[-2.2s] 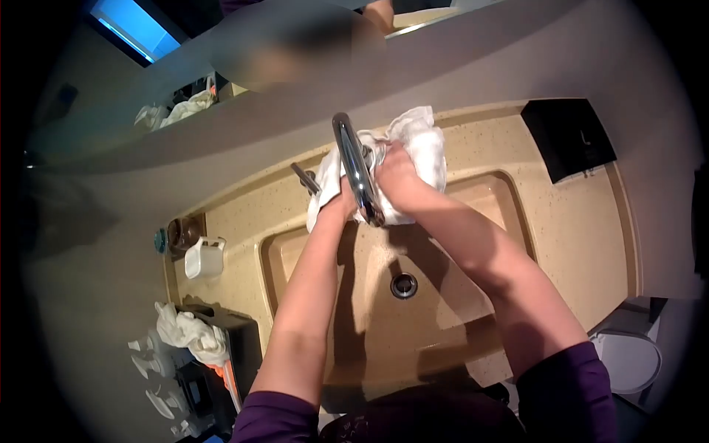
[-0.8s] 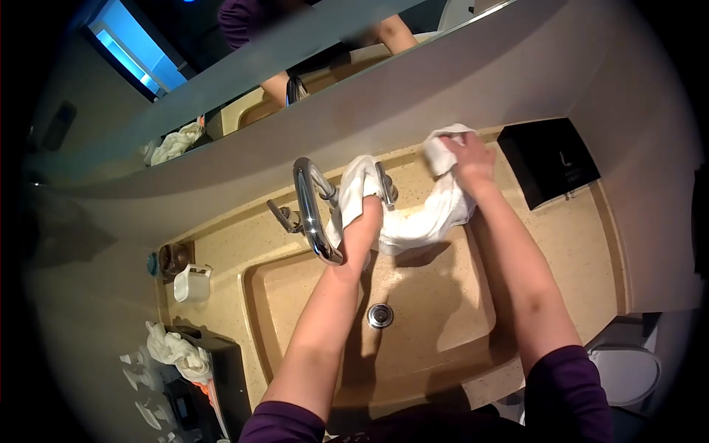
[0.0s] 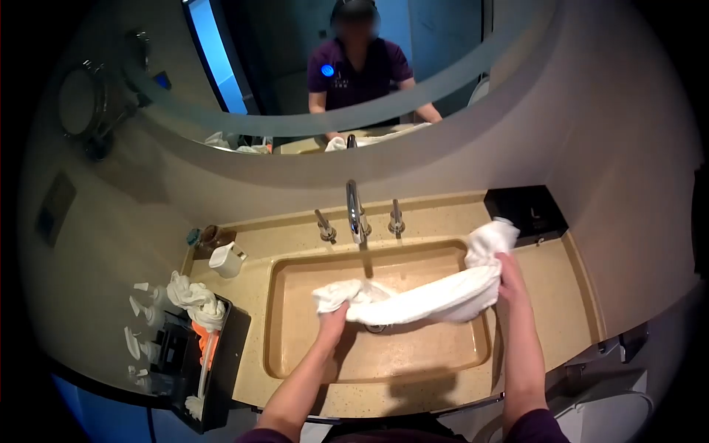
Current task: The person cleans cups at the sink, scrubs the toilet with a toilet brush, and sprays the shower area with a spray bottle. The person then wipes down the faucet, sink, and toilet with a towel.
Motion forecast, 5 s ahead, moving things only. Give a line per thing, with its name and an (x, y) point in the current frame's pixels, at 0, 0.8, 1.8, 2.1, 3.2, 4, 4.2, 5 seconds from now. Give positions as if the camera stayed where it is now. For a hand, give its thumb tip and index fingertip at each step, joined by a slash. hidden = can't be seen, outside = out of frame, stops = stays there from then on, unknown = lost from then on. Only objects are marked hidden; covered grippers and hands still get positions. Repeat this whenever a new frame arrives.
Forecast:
white towel: (427, 299) (305, 186) outside outside hidden outside outside outside
left hand: (352, 301)/(351, 293) (331, 298)/(349, 298) outside outside outside outside outside outside
right hand: (493, 251)/(487, 240) (290, 123)/(287, 99) outside outside outside outside outside unknown

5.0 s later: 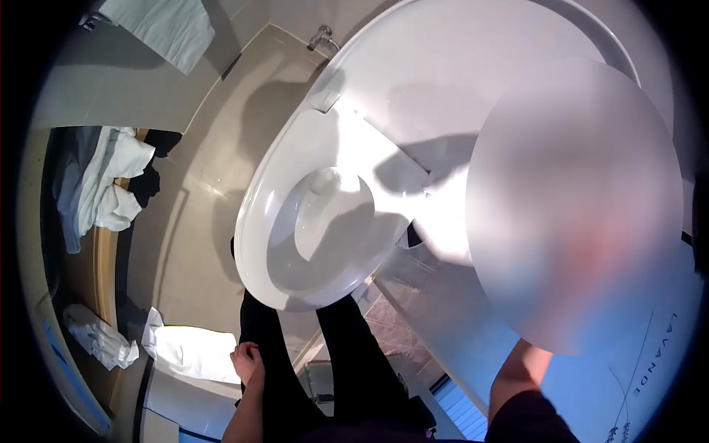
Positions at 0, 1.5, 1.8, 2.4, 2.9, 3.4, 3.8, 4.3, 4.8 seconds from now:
white towel: (445, 219) (556, 313) (556, 288) (349, 87) (441, 159) (445, 188) (425, 281) (259, 182) (387, 198)
white toilet seat: (323, 216) (435, 218) (489, 98) hidden hidden hidden (483, 113) (459, 131) (459, 131)
white toilet lid: (465, 78) (465, 78) (465, 78) (322, 243) (356, 243) (355, 246) (502, 106) (451, 116) (451, 116)
left hand: (252, 350)/(253, 348) (485, 208)/(454, 244) (614, 14)/(573, 10) (256, 355)/(260, 349) (336, 381)/(287, 342) (311, 367)/(281, 348) (622, 65)/(562, 16) (227, 347)/(216, 333) (244, 357)/(237, 350)
right hand: (583, 206)/(617, 205) (518, 299)/(512, 283) (556, 243)/(560, 231) (345, 110)/(340, 90) (462, 177)/(456, 165) (451, 188)/(451, 175) (455, 277)/(435, 264) (239, 202)/(264, 178) (392, 217)/(376, 210)

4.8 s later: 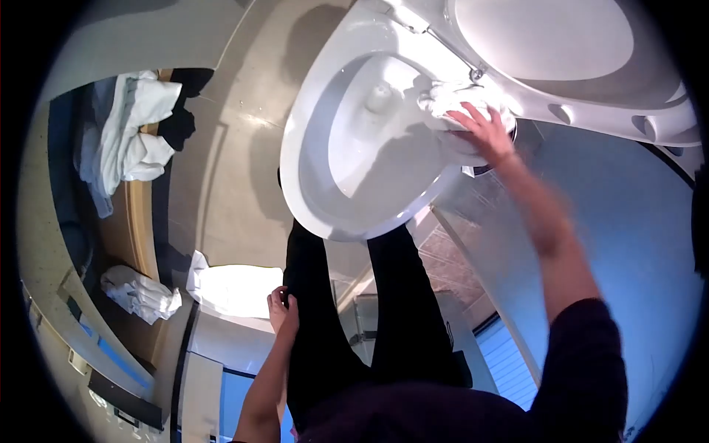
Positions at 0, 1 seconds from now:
white towel: (460, 116) (327, 61)
right hand: (465, 138)/(448, 128) (343, 63)/(354, 56)

